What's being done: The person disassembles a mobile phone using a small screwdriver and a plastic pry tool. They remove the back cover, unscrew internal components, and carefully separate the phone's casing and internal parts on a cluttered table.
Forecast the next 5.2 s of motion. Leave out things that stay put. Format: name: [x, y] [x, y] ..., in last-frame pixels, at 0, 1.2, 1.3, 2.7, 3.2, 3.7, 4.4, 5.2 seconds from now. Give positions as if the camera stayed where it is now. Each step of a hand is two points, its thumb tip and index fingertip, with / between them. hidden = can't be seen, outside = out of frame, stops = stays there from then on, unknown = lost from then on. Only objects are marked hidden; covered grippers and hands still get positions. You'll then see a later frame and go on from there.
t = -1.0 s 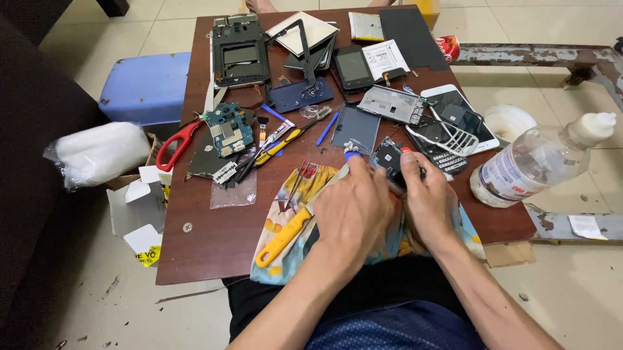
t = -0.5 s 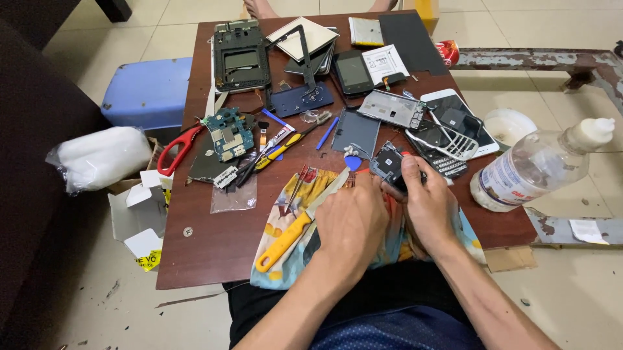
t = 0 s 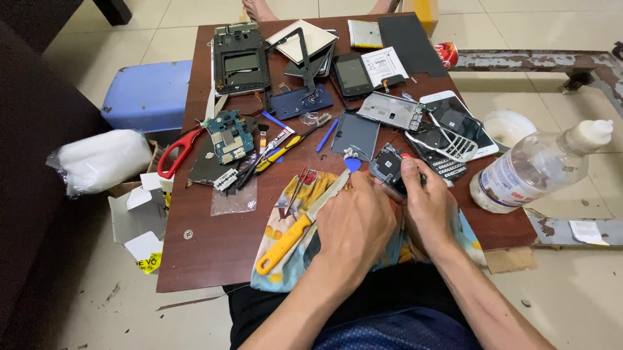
metal tweezers: [295, 193] hidden hidden [379, 180] [380, 180] [378, 178] hidden hidden
left hand: [380, 189]/[369, 196] [311, 190]/[299, 185] [309, 192]/[297, 186] [384, 186]/[381, 182] [383, 184]/[382, 183] [382, 183]/[380, 184] [355, 175]/[352, 172] [291, 115]/[280, 114]

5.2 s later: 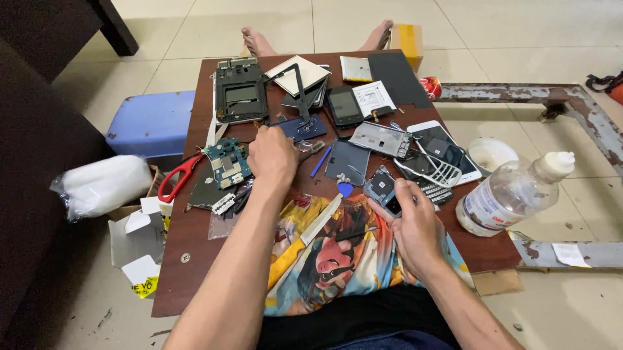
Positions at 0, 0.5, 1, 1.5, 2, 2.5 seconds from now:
left hand: [289, 143]/[279, 142] [284, 146]/[283, 134] [283, 141]/[284, 133] [293, 144]/[294, 135] [351, 191]/[355, 186] [349, 193]/[347, 187]
right hand: [404, 186]/[393, 189] [399, 185]/[390, 188] [401, 189]/[391, 191] [396, 194]/[394, 180] [383, 196]/[380, 178] [391, 197]/[386, 179]

